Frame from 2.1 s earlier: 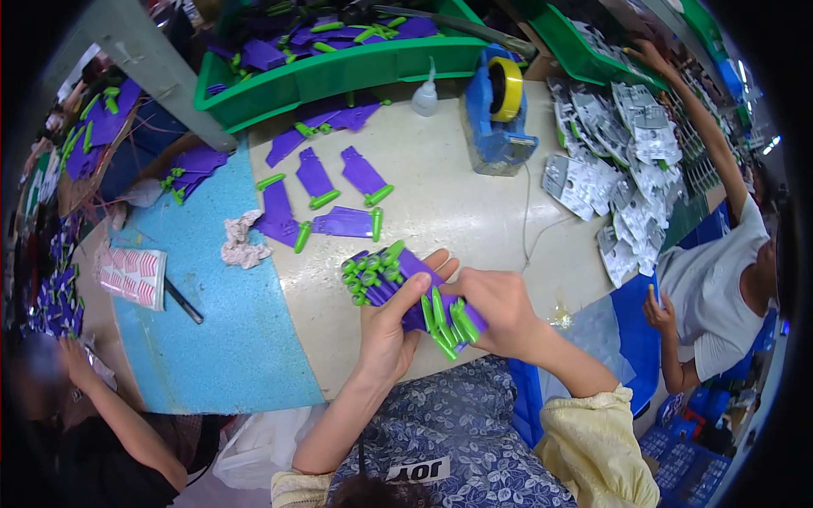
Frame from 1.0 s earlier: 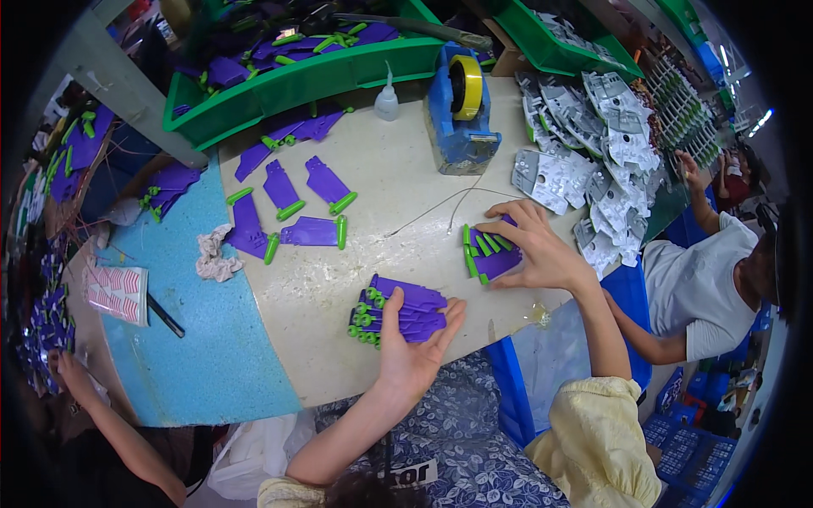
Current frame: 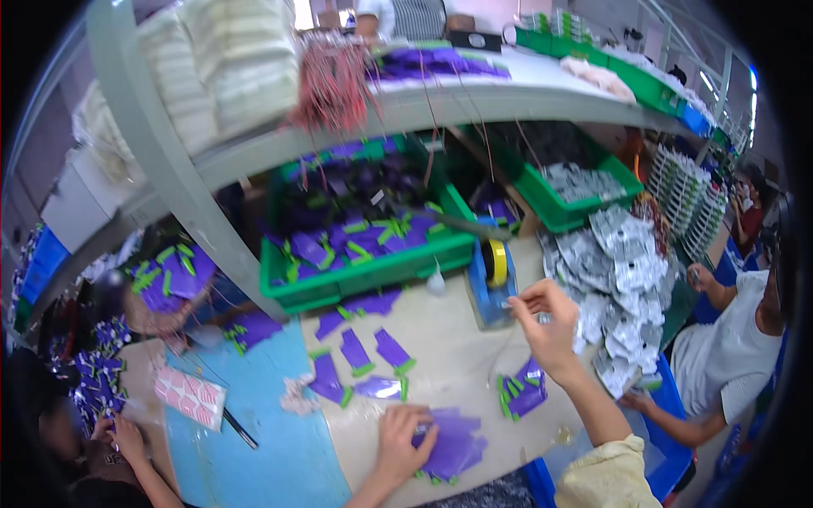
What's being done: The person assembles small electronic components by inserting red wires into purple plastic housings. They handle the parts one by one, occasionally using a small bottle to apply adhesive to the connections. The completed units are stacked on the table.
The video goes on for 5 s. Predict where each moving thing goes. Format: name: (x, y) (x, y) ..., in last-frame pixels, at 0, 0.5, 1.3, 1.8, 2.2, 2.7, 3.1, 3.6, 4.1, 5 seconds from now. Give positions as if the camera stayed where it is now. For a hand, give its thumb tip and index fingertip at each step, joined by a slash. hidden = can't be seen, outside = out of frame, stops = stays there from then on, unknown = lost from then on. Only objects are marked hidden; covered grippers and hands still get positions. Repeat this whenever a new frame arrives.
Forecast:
bundle of red wires with LEDs: hidden hidden (350, 79) (366, 45) (167, 358) outside (268, 503) (478, 337) (467, 338) (467, 338)
purple housing with green tip: hidden hidden hidden hidden hidden hidden hidden (438, 421) (435, 417) (424, 385)
left hand: (434, 428)/(428, 421) (428, 430)/(417, 426) (423, 426)/(416, 423) (421, 425)/(413, 419) (286, 450)/(298, 401) unknown
right hand: (511, 293)/(525, 295) (338, 38)/(346, 30) (333, 50)/(352, 47) outside (251, 396)/(267, 397) outside outside/(353, 502) (493, 335)/(496, 324) (460, 372)/(461, 366) (429, 396)/(423, 393)

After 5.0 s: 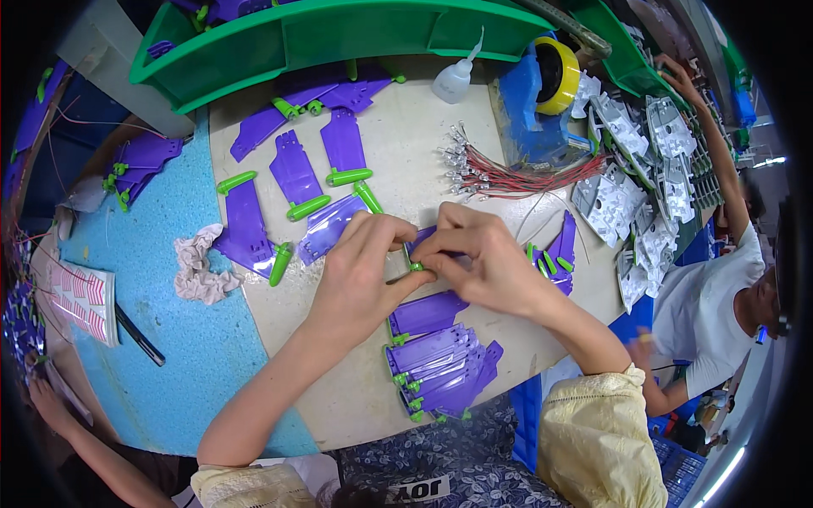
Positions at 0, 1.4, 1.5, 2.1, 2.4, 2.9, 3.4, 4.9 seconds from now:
purple housing with green tip: (424, 245) (429, 230) (430, 232) (426, 227) (427, 228) (428, 230) (429, 228) (408, 199)
purple housing with green tip: (426, 314) (426, 314) (426, 314) (426, 314) (426, 314) (426, 314) (426, 314) (418, 263)
left hand: (424, 276)/(409, 238) (423, 274)/(432, 199) (423, 273)/(432, 199) (418, 274)/(428, 204) (421, 273)/(430, 205) (422, 272)/(435, 197) (418, 273)/(419, 246) (419, 291)/(405, 225)
right hand: (431, 266)/(423, 260) (541, 180)/(541, 181) (543, 180)/(541, 179) (602, 177)/(556, 179) (560, 159)/(555, 176) (451, 264)/(431, 246) (446, 251)/(435, 228) (418, 263)/(419, 257)

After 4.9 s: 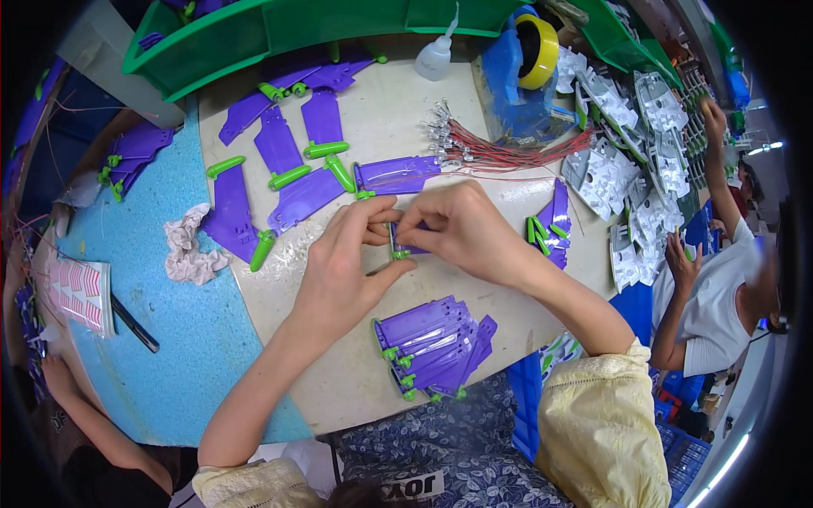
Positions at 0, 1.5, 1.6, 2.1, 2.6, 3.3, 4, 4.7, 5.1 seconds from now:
purple housing with green tip: (406, 237) (420, 212) stops
left hand: (409, 267)/(391, 198) (410, 270)/(386, 254) (407, 270)/(381, 255) (407, 267)/(380, 257) (407, 268)/(380, 257) (402, 266)/(375, 255) (409, 266)/(392, 239) (408, 263)/(410, 227) (402, 242)/(402, 173)
right hand: (406, 238)/(408, 231) (553, 83)/(550, 106) (550, 87)/(548, 107) (526, 85)/(541, 48) (544, 77)/(549, 72) (550, 128)/(546, 142) (512, 265)/(485, 213) (446, 232)/(433, 220) (474, 116)/(475, 112)

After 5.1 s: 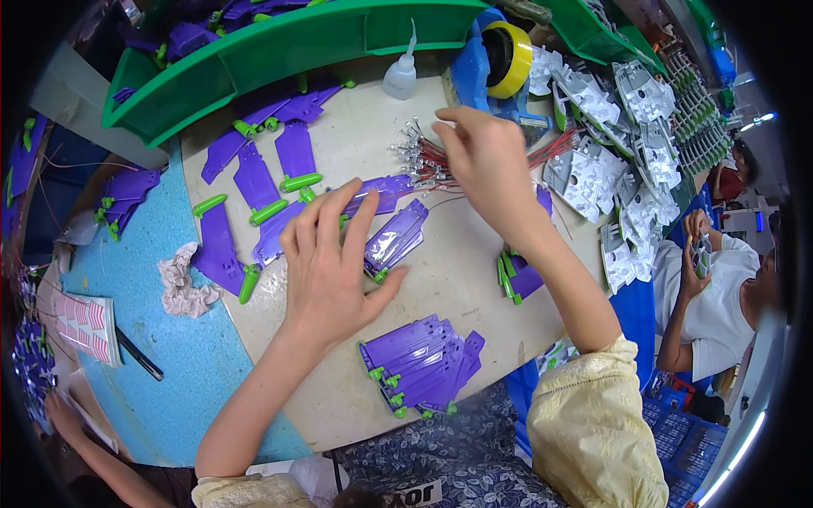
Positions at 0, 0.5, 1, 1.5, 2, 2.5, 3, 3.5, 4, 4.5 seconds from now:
purple housing with green tip: (395, 239) (374, 210) stops
purple housing with green tip: hidden (391, 297) (389, 271) (398, 251) (407, 242) (402, 246) (404, 246) (382, 268) (362, 209) (362, 209)
purple housing with green tip: hidden hidden hidden hidden hidden hidden hidden hidden (413, 348) (390, 280)
left hand: (383, 265)/(375, 199) (381, 326)/(385, 296) (399, 292)/(379, 234) (396, 292)/(379, 269) (400, 294)/(407, 246) (399, 290)/(401, 212) (397, 290)/(396, 263) (395, 284)/(379, 237) (403, 365)/(400, 339) (394, 299)/(384, 242)
right hand: (445, 132)/(447, 128) (538, 186)/(569, 149) (400, 269)/(396, 260) (419, 245)/(421, 243) (548, 96)/(547, 109) (474, 235)/(463, 235) (423, 271)/(410, 248) (396, 253)/(405, 259) (428, 118)/(430, 114) (398, 274)/(398, 267)

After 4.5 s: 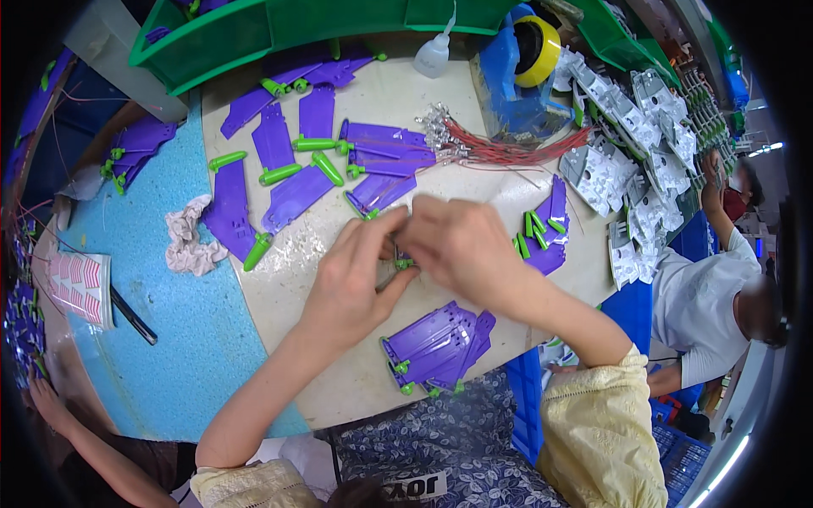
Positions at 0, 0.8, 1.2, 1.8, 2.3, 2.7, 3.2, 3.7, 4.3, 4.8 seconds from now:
purple housing with green tip: (405, 251) (423, 226) (419, 225) (420, 223) (416, 227) (416, 226) (414, 224) (420, 224) (407, 215) (404, 189)
left hand: (407, 272)/(404, 212) (412, 280)/(391, 259) (411, 282)/(385, 264) (410, 277)/(378, 263) (406, 284)/(378, 268) (409, 280)/(377, 269) (406, 278)/(376, 266) (416, 269)/(422, 194) (400, 260)/(412, 212) (407, 209)/(395, 135)
right hand: (414, 247)/(415, 239) (443, 213)/(448, 209) (560, 96)/(555, 118) (544, 57)/(553, 71) (539, 82)/(535, 34) (541, 83)/(547, 76) (544, 139)/(541, 148) (439, 258)/(420, 249) (471, 172)/(471, 164) (456, 169)/(459, 163)

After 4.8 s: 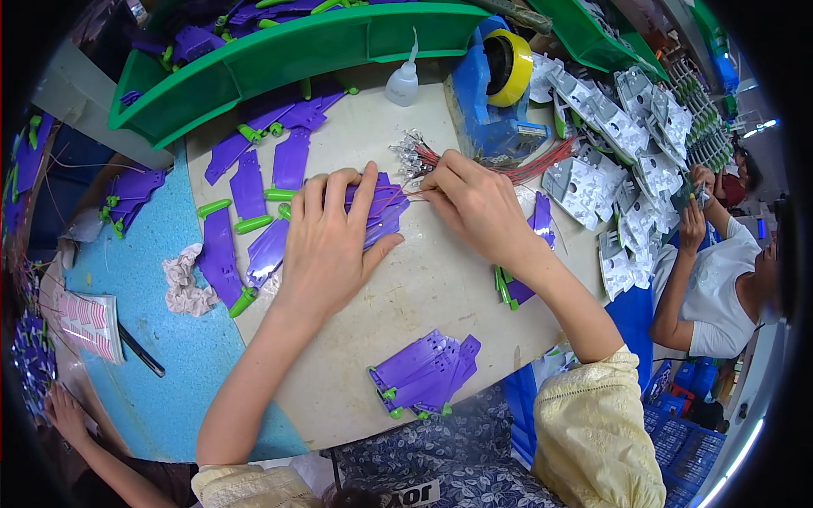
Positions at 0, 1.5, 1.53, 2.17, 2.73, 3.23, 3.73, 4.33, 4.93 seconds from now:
purple housing with green tip: hidden (394, 271) (393, 271) (408, 252) (410, 250) (404, 253) (406, 253) (381, 275) (361, 237)
purple housing with green tip: hidden (410, 382) (410, 382) (410, 382) (410, 382) (410, 382) (410, 382) (410, 382) (394, 338)
left hand: (388, 239)/(370, 168) (397, 296)/(380, 254) (398, 296)/(381, 255) (399, 299)/(388, 279) (399, 300)/(376, 288) (401, 295)/(393, 251) (399, 296)/(381, 283) (400, 295)/(383, 250) (379, 363)/(389, 340)
right hand: (435, 195)/(437, 189) (405, 285)/(391, 275) (405, 286)/(392, 277) (435, 226)/(438, 206) (518, 154)/(530, 171) (414, 283)/(396, 274) (417, 277)/(400, 263) (397, 277)/(410, 275) (477, 150)/(491, 136)

